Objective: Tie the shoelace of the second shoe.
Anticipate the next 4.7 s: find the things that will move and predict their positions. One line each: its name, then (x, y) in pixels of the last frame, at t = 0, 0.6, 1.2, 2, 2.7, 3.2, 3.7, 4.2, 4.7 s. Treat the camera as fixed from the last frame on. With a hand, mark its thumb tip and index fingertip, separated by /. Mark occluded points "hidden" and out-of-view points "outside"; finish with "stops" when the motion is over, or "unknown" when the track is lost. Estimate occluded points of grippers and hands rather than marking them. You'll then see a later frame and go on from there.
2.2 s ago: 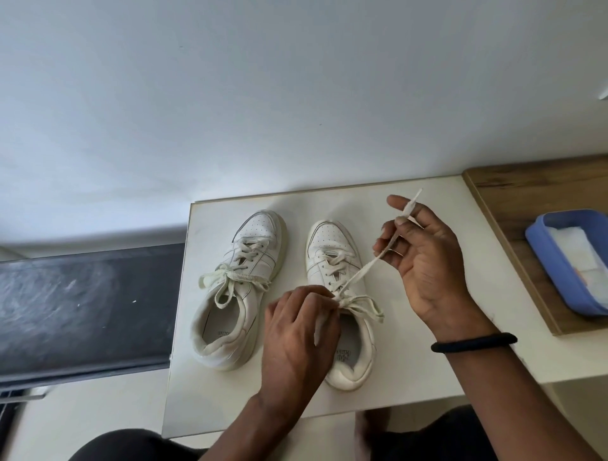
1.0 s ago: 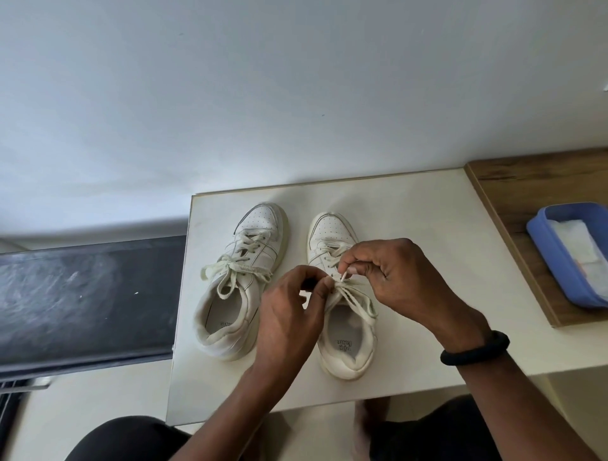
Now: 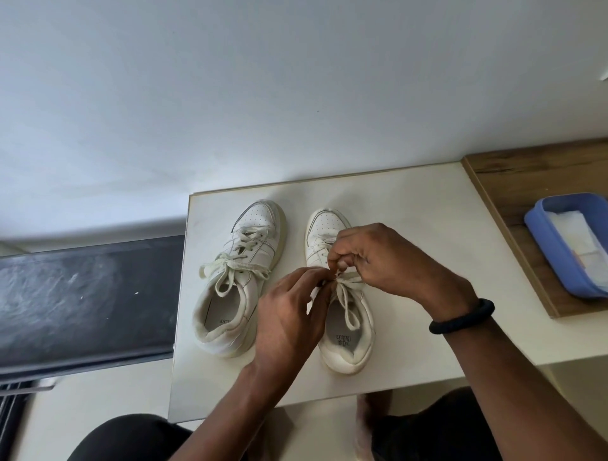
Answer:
left hand: (330, 281)/(332, 274) (344, 289)/(333, 273) (339, 294)/(335, 289) (325, 286)/(325, 286) (325, 276)/(326, 276) (327, 271)/(320, 266) (336, 287)/(324, 280) (337, 284)/(332, 277) (334, 282)/(331, 276)
right hand: (347, 260)/(331, 272) (332, 266)/(329, 269) (332, 269)/(331, 275) (334, 269)/(332, 275) (343, 265)/(340, 272) (334, 261)/(335, 267) (330, 270)/(322, 270) (338, 265)/(328, 271) (337, 260)/(324, 266)

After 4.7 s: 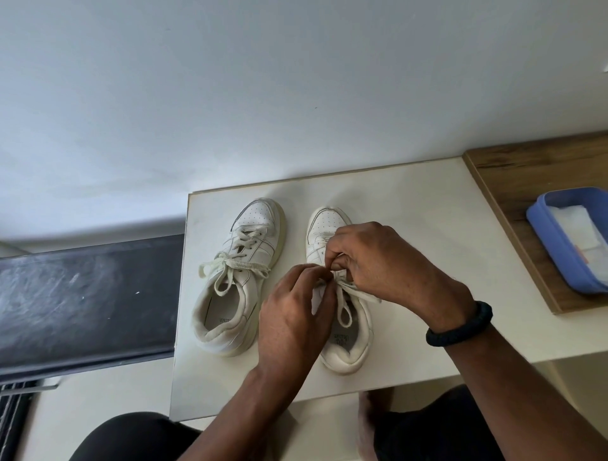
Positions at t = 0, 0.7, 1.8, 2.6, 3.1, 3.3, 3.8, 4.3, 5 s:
left hand: (334, 281)/(330, 274) (324, 279)/(316, 273) (332, 279)/(324, 279) (322, 282)/(325, 286) (341, 293)/(331, 270) (342, 294)/(328, 277) (337, 289)/(318, 281) (331, 285)/(320, 274) (331, 286)/(330, 281)
right hand: (336, 258)/(324, 264) (335, 265)/(323, 270) (331, 270)/(328, 273) (332, 274)/(329, 270) (334, 273)/(333, 275) (332, 277)/(333, 279) (338, 277)/(333, 282) (334, 273)/(326, 278) (352, 300)/(350, 297)

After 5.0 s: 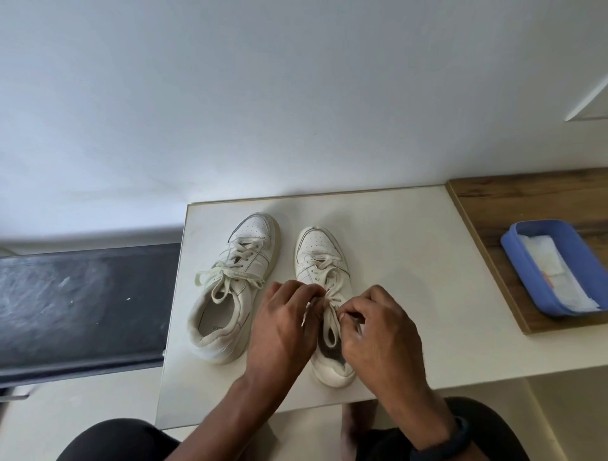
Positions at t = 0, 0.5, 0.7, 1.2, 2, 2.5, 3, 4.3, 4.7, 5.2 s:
white sneaker (right foot): (328, 304) (326, 304) (327, 304) (326, 304) (328, 306) (327, 306) (326, 305) (328, 306) (327, 307) (306, 286)
left hand: (322, 298)/(322, 294) (318, 294)/(322, 291) (318, 294)/(323, 291) (319, 294)/(324, 293) (314, 300)/(333, 288) (317, 301)/(343, 291) (323, 301)/(323, 291) (309, 304)/(314, 297) (265, 322)/(231, 294) (266, 355)/(254, 343)
right hand: (341, 312)/(339, 309) (335, 314)/(337, 305) (332, 310)/(332, 298) (331, 306)/(333, 300) (361, 353)/(378, 358) (323, 329)/(341, 309) (336, 315)/(340, 303) (347, 307)/(338, 289) (335, 328)/(358, 278) (322, 290)/(331, 262)

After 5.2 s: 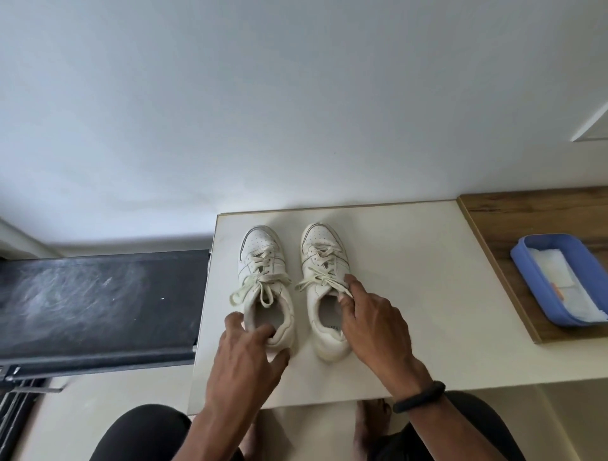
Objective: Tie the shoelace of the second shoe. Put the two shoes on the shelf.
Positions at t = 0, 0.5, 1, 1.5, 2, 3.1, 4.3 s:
white sneaker (left foot): (265, 290) (267, 287) (268, 286) (245, 228) hidden outside (40, 293)
white sneaker (right foot): (326, 289) (328, 285) (328, 284) (330, 231) hidden outside (98, 283)
left hand: (289, 349)/(278, 338) (292, 344)/(280, 343) (292, 341)/(272, 352) (274, 282)/(247, 292) unknown
right hand: (340, 293)/(348, 268) (310, 350)/(330, 323) (314, 344)/(328, 326) (318, 317)/(337, 291) unknown

